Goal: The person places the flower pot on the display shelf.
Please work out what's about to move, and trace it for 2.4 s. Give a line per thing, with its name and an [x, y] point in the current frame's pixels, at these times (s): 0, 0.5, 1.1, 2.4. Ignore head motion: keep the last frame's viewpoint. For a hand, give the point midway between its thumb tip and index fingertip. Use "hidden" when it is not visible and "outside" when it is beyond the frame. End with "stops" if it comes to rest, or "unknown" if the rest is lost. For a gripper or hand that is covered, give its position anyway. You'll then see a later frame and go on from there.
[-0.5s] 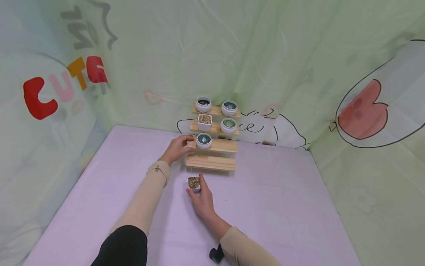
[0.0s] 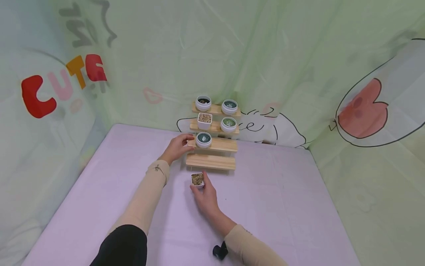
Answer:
square white flower pot with pebbles: [197, 180] [207, 174] [220, 160] [227, 142]
right hand: [208, 177] [216, 171] [230, 156] [238, 139]

